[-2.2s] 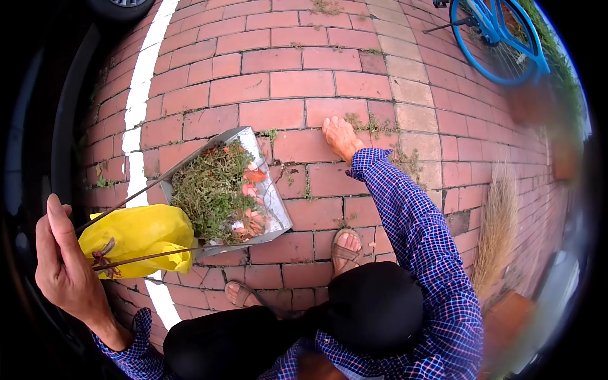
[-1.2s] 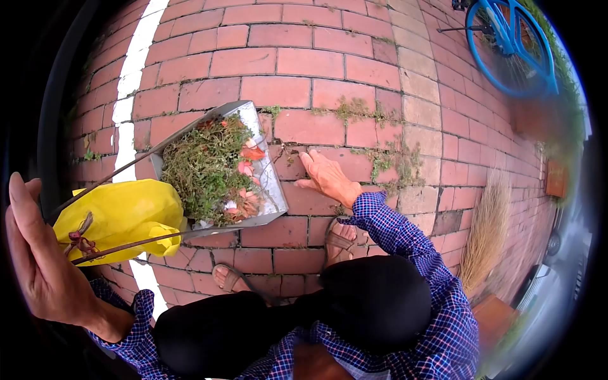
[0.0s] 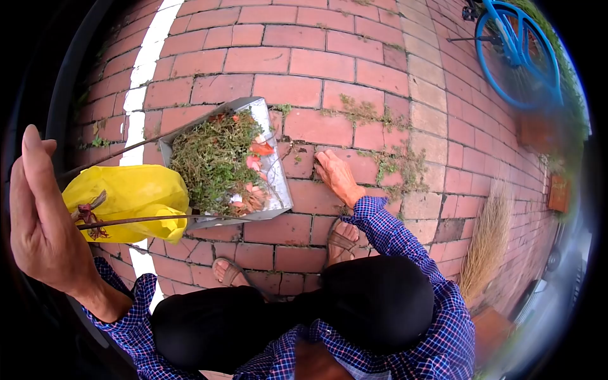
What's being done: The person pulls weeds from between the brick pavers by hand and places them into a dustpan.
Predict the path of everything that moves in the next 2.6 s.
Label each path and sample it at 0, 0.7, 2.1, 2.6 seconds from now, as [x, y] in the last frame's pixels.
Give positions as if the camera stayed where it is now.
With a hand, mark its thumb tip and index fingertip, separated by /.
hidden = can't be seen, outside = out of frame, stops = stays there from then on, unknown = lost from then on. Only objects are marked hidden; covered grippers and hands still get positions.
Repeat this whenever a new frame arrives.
metal dustpan with long handle and yellow bag: [226, 164] [245, 164] [260, 162] [258, 160]
left hand: [44, 165]/[42, 130] [47, 173]/[40, 143] [44, 163]/[39, 131] [39, 172]/[34, 137]
right hand: [319, 166]/[320, 160] [306, 181]/[300, 161] [380, 161]/[379, 168] [379, 167]/[382, 152]

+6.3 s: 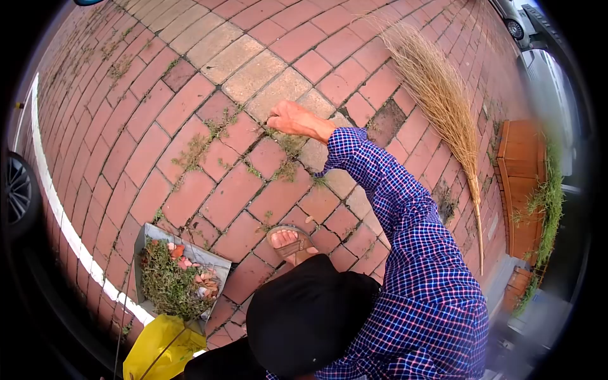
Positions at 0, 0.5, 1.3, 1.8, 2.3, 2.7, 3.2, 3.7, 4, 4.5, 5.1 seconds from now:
metal dustpan with long handle and yellow bag: hidden [179, 284] [173, 283] [181, 280] [172, 279] [170, 276] [172, 283] [174, 284] [175, 282] [167, 282] [158, 285]
large clump of weeds: hidden [262, 169] [292, 173] [294, 169] [303, 167] [304, 166] [312, 176] [319, 181] [312, 183] [314, 183] hidden

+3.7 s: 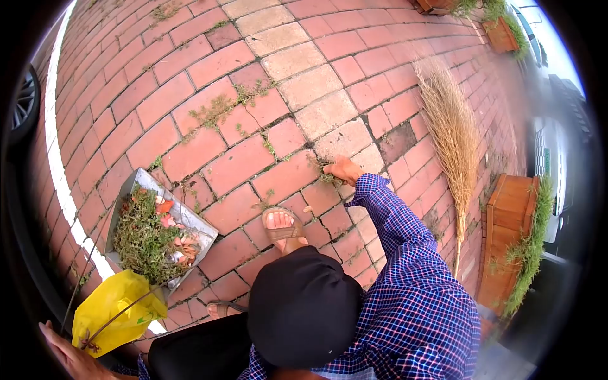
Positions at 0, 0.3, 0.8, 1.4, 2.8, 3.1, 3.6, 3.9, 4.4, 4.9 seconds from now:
metal dustpan with long handle and yellow bag: [159, 233] [157, 234] [150, 229] [139, 231] [102, 223] [104, 222] [104, 220] [103, 221] [106, 220] [104, 229]
small tuft of weeds: [217, 110] [217, 110] [217, 110] [217, 110] [218, 111] [220, 110] [217, 114] [217, 114] [197, 105] hidden
right hand: [325, 169]/[333, 170] [319, 173]/[333, 178] [324, 171]/[326, 179] [187, 216]/[190, 200] [217, 118]/[227, 111] [216, 115]/[226, 113] [217, 109]/[221, 106] [221, 112]/[222, 108] [192, 110]/[201, 112] [195, 142]/[181, 132]

